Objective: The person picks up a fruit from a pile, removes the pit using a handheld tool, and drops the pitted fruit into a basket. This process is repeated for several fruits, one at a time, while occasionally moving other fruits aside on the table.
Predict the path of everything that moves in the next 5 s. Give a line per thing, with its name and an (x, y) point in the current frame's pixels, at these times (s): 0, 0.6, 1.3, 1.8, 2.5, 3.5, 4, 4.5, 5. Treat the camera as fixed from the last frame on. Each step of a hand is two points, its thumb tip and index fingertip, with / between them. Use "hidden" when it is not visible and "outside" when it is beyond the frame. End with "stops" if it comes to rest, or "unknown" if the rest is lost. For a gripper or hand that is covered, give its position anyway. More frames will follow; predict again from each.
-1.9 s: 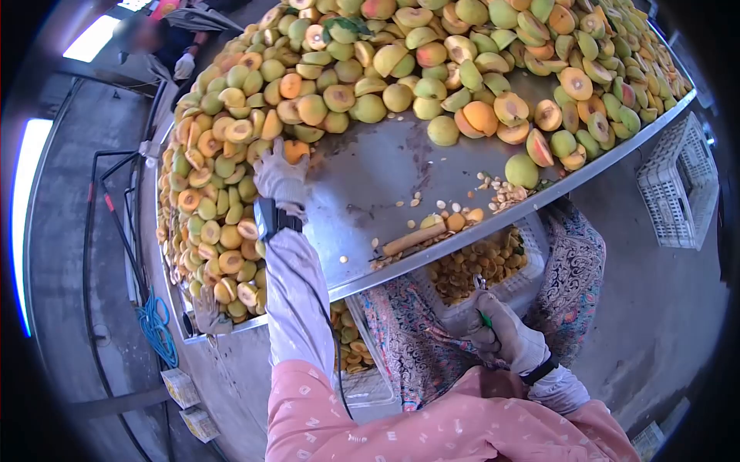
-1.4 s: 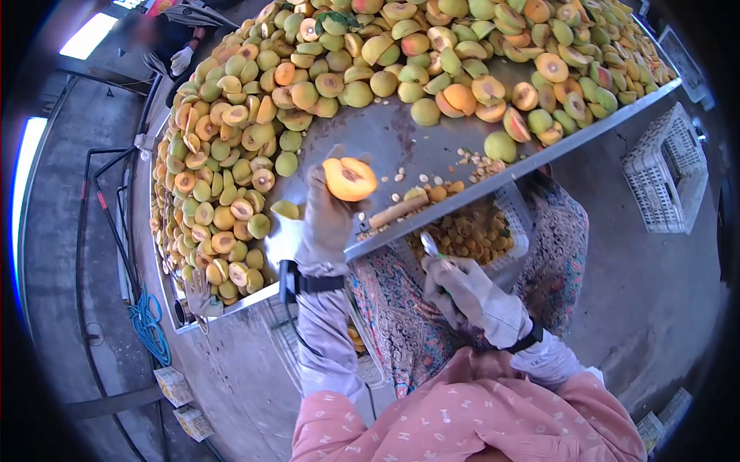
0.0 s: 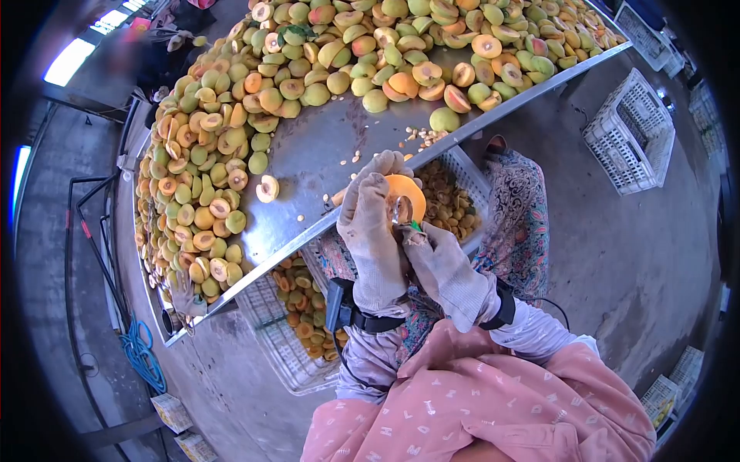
green-handled pitting tool: (409, 223) (406, 232) (415, 246) (407, 242) (395, 226) (373, 227) (381, 232) (384, 235) (406, 254)
orange peach half: (402, 199) (407, 207) (415, 214) (402, 214) hidden hidden hidden hidden hidden
yellow peach half: (267, 188) (267, 188) (267, 188) (267, 188) (267, 188) (354, 213) (365, 217) (384, 215) hidden
left hand: (375, 184)/(384, 161) (387, 188)/(398, 172) (403, 191)/(419, 178) (375, 183)/(406, 179) (267, 246)/(246, 238) (345, 197)/(349, 191) (332, 199)/(361, 184) (356, 189)/(384, 186) (290, 268)/(279, 265)
right hand: (402, 235)/(400, 242) (401, 234)/(399, 269) (411, 228)/(431, 276) (408, 226)/(428, 267) (395, 239)/(409, 238) (366, 240)/(363, 239) (376, 244)/(373, 249) (387, 239)/(396, 283) (401, 242)/(413, 275)

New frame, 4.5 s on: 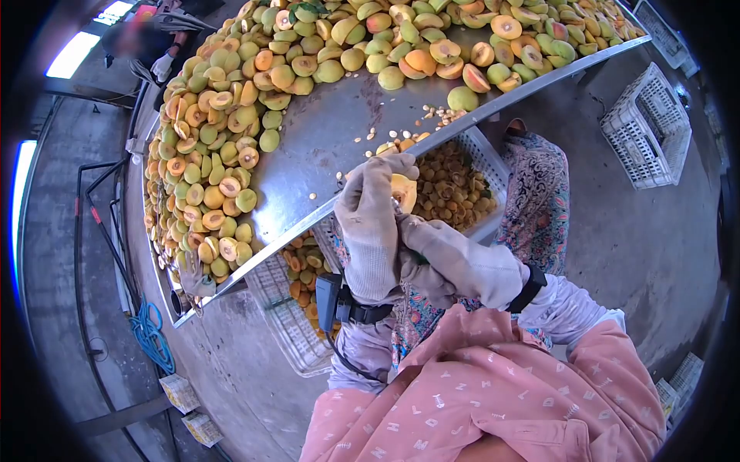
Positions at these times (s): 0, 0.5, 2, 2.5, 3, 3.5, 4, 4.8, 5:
green-handled pitting tool: (400, 215) (423, 235) (405, 216) (400, 216) (403, 223) (420, 249) (417, 246) (407, 214) (412, 224)
green-skinned peach half: (391, 77) (391, 77) (387, 199) (387, 201) (402, 207) (416, 206) (419, 209) hidden hidden
left hand: (372, 165)/(402, 162) (300, 247)/(290, 244) (346, 176)/(383, 161) (348, 180)/(388, 163) (366, 177)/(413, 171) (389, 174)/(425, 180) (399, 173)/(433, 182) (338, 168)/(320, 144) (279, 137)/(262, 132)
right hand: (403, 219)/(412, 265) (417, 223)/(429, 258) (401, 224)/(393, 237) (398, 227)/(388, 239) (407, 233)/(406, 270) (424, 226)/(432, 282) (416, 226)/(430, 277) (404, 211)/(414, 236) (410, 219)/(416, 240)

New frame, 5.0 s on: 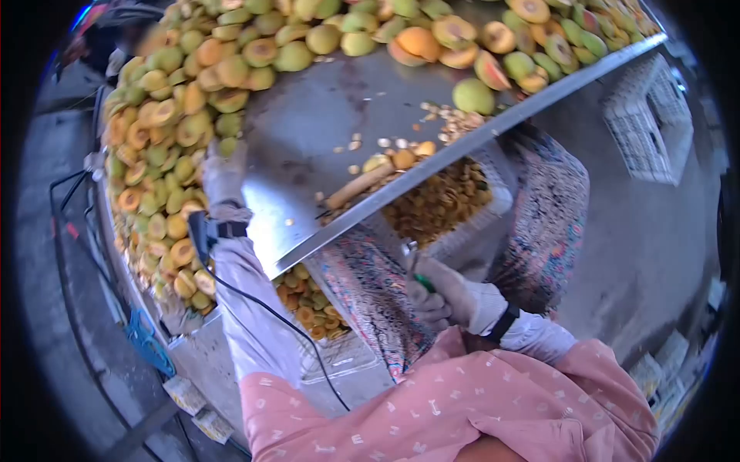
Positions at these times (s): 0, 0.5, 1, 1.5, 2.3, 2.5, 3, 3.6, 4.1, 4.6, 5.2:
green-handled pitting tool: (416, 268) (387, 255) (401, 286) (414, 295) (433, 350) (429, 337) (431, 324) (467, 229) (419, 246) (431, 279) (419, 298)
pale green peach half: (228, 147) (329, 197) (392, 280) (414, 314) (432, 312) (426, 297) hidden hidden hidden hidden hidden
deep orange peach half: (419, 44) (419, 44) (419, 44) (419, 44) (419, 44) (419, 44) (419, 44) (423, 71) (405, 244) (419, 269) (424, 287)
blushed yellow peach half: (404, 53) (404, 53) (404, 53) (404, 53) (404, 53) (404, 53) (404, 53) (391, 38) (396, 80) stops
yellow-orange peach half: (459, 55) (459, 55) (459, 55) (459, 55) (459, 55) (459, 55) (459, 55) (463, 50) (443, 86) stops
left hand: (240, 146)/(218, 141) (300, 189)/(339, 169) (341, 279)/(388, 239) (380, 301)/(408, 294) (413, 287)/(449, 264) (382, 267)/(440, 253) (375, 241)/(342, 207) (434, 81)/(414, 27) (372, 232)/(406, 204) (363, 282)/(397, 243) (380, 294)/(412, 256)
right hand: (414, 261)/(423, 290) (392, 268)/(386, 281) (400, 306)/(384, 316) (407, 317)/(399, 307) (426, 328)/(446, 375) (423, 315)/(453, 368) (414, 305)/(442, 341) (459, 220)/(468, 260) (425, 265)/(416, 285) (424, 298)/(410, 286) (420, 312)/(414, 332)

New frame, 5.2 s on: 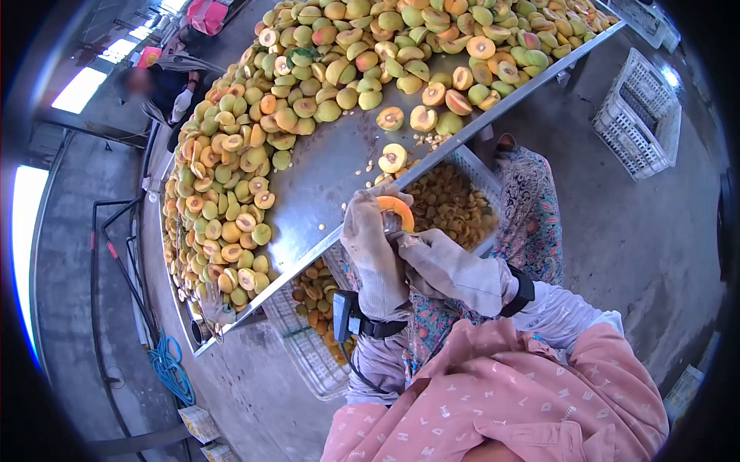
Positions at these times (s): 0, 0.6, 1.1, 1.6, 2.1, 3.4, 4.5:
green-handled pitting tool: (397, 232) (414, 246) (415, 247) (419, 256) (416, 240) (407, 230) (425, 236)
deep orange peach half: (394, 215) (411, 214) (416, 214) (361, 245) hidden hidden hidden
yellow peach half with pit: (392, 158) (392, 158) (392, 158) (392, 158) (392, 158) (394, 213) (325, 276)
left hand: (358, 199)/(383, 191) (386, 191)/(413, 199) (388, 189)/(419, 195) (331, 237)/(363, 234) (408, 182)/(378, 153) (356, 192)/(397, 182) (306, 259)/(311, 256)
right hand: (395, 238)/(399, 270) (414, 225)/(427, 274) (412, 233)/(438, 272) (417, 238)/(439, 277) (406, 220)/(424, 244) (402, 238)/(398, 251) (425, 225)/(443, 264)

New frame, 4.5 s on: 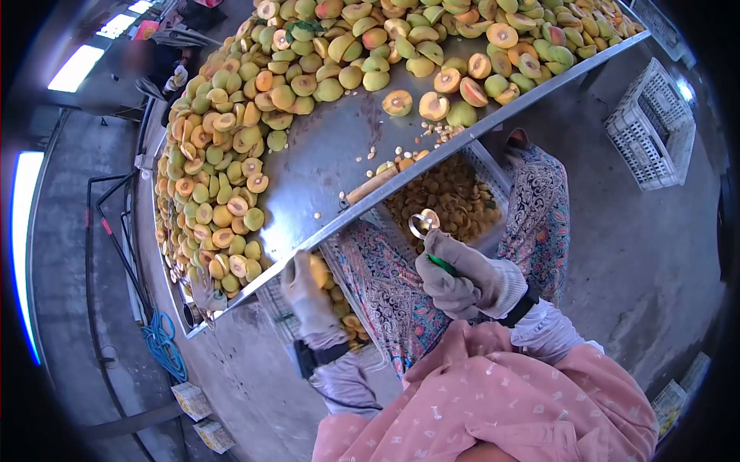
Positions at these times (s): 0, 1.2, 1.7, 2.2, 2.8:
green-handled pitting tool: (431, 248) (400, 214) (403, 226) (404, 237) (402, 245)
blushed yellow peach half: (398, 103) (383, 203) (378, 219) (390, 226) (403, 217)
left hand: (299, 254)/(305, 250) (379, 183)/(392, 189) (350, 201)/(379, 178) (357, 201)/(391, 196) (374, 190)/(408, 188)
right hand: (432, 235)/(448, 281) (393, 225)/(389, 242) (393, 240)/(382, 247) (394, 246)/(389, 261) (409, 239)/(424, 295)

